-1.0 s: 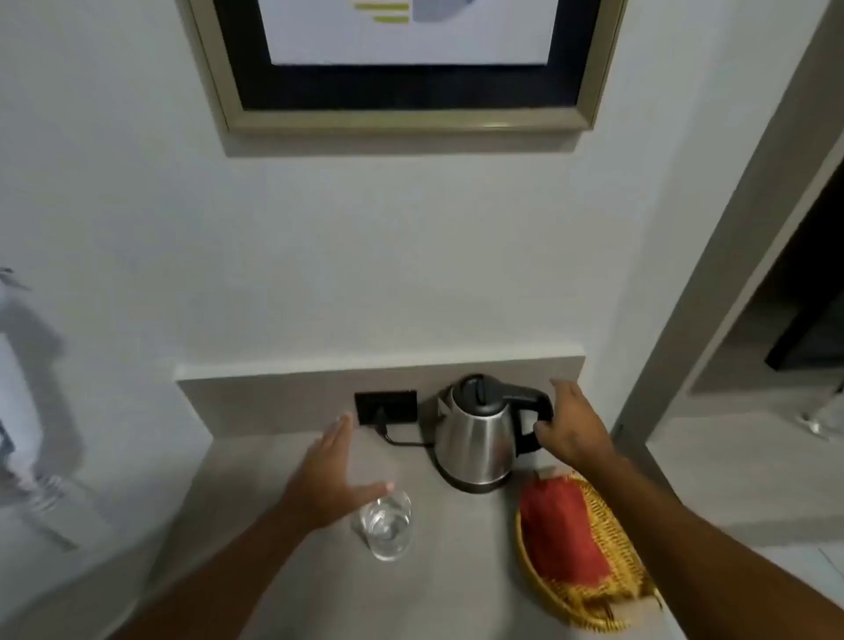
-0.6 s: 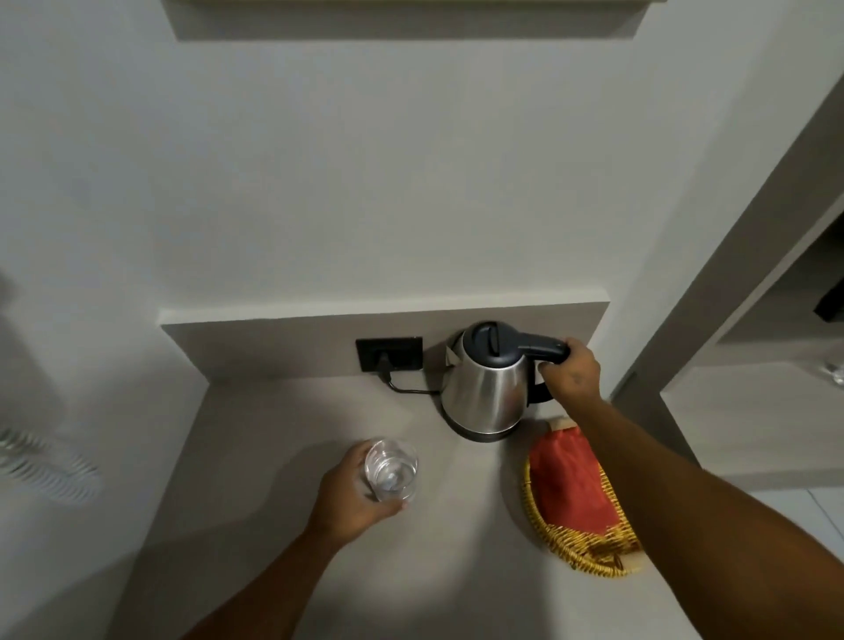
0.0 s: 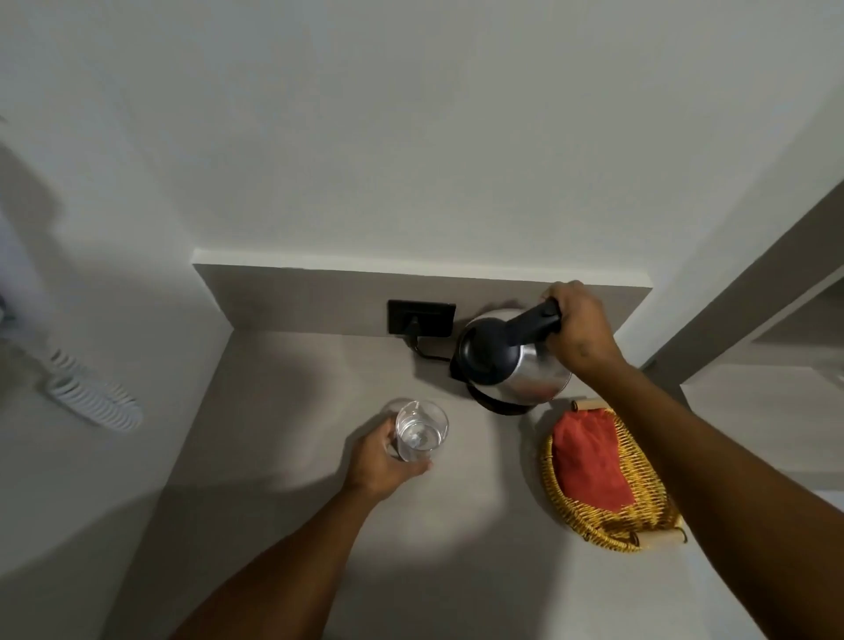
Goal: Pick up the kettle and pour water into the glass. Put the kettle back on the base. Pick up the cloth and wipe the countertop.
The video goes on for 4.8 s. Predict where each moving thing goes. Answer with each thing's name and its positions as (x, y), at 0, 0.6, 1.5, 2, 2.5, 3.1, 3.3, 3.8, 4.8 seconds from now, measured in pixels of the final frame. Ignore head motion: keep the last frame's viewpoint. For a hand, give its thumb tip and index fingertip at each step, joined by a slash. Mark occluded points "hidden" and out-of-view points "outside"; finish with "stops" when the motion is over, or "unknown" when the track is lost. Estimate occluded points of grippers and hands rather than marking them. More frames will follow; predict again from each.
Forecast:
stainless steel electric kettle: (512, 360) (482, 357) (499, 341) (502, 340) (508, 341) (510, 361) (511, 348) (522, 356) (520, 353)
red cloth: (591, 458) (591, 458) (591, 458) (591, 458) (591, 458) (591, 458) (591, 458) (591, 458) (581, 435)
left hand: (430, 471)/(412, 424) (435, 471)/(420, 433) (433, 471)/(418, 429) (434, 470)/(418, 428) (436, 467)/(418, 427) (435, 468)/(418, 430) (435, 469)/(419, 431) (438, 472)/(423, 431) (435, 464)/(401, 400)
right hand: (545, 332)/(541, 315) (467, 331)/(462, 318) (476, 301)/(469, 300) (475, 300)/(466, 294) (489, 298)/(479, 292) (567, 342)/(562, 321) (577, 338)/(571, 324) (589, 348)/(583, 331) (564, 450)/(586, 427)

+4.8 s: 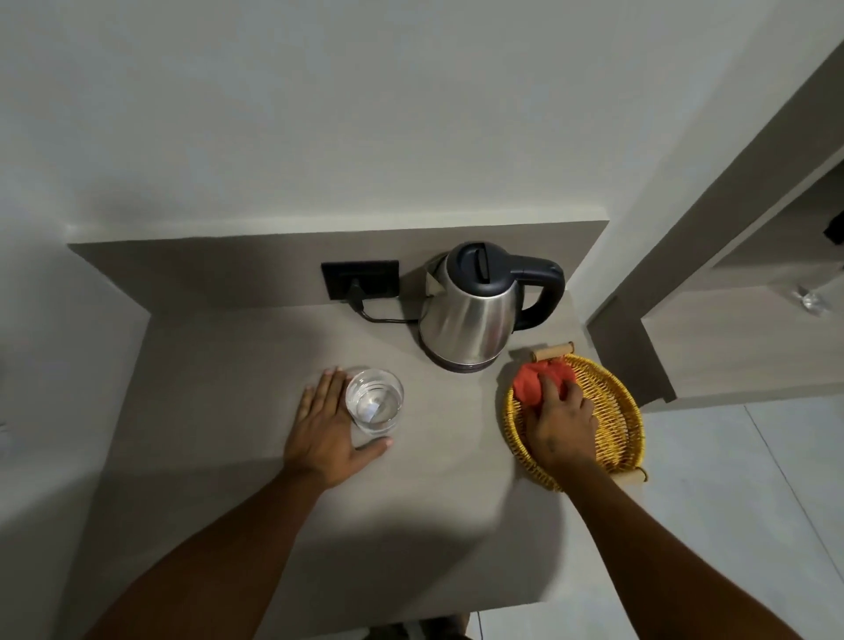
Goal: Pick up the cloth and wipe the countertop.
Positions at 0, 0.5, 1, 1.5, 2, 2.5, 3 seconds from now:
clear drinking glass: (374, 401) (374, 401) (349, 391) (289, 396) (315, 405) (371, 399) (373, 402)
red cloth: (542, 384) (444, 406) (385, 460) (431, 415) (398, 378) (450, 424) (460, 396)
left hand: (391, 436)/(350, 372) (393, 442)/(358, 370) (380, 413)/(346, 369) (322, 421)/(287, 377) (346, 431)/(313, 383) (398, 428)/(368, 376) (396, 436)/(370, 381)
right hand: (525, 403)/(547, 375) (427, 430)/(454, 394) (357, 500)/(365, 450) (414, 442)/(428, 401) (378, 402)/(386, 363) (429, 450)/(442, 414) (449, 419)/(463, 383)

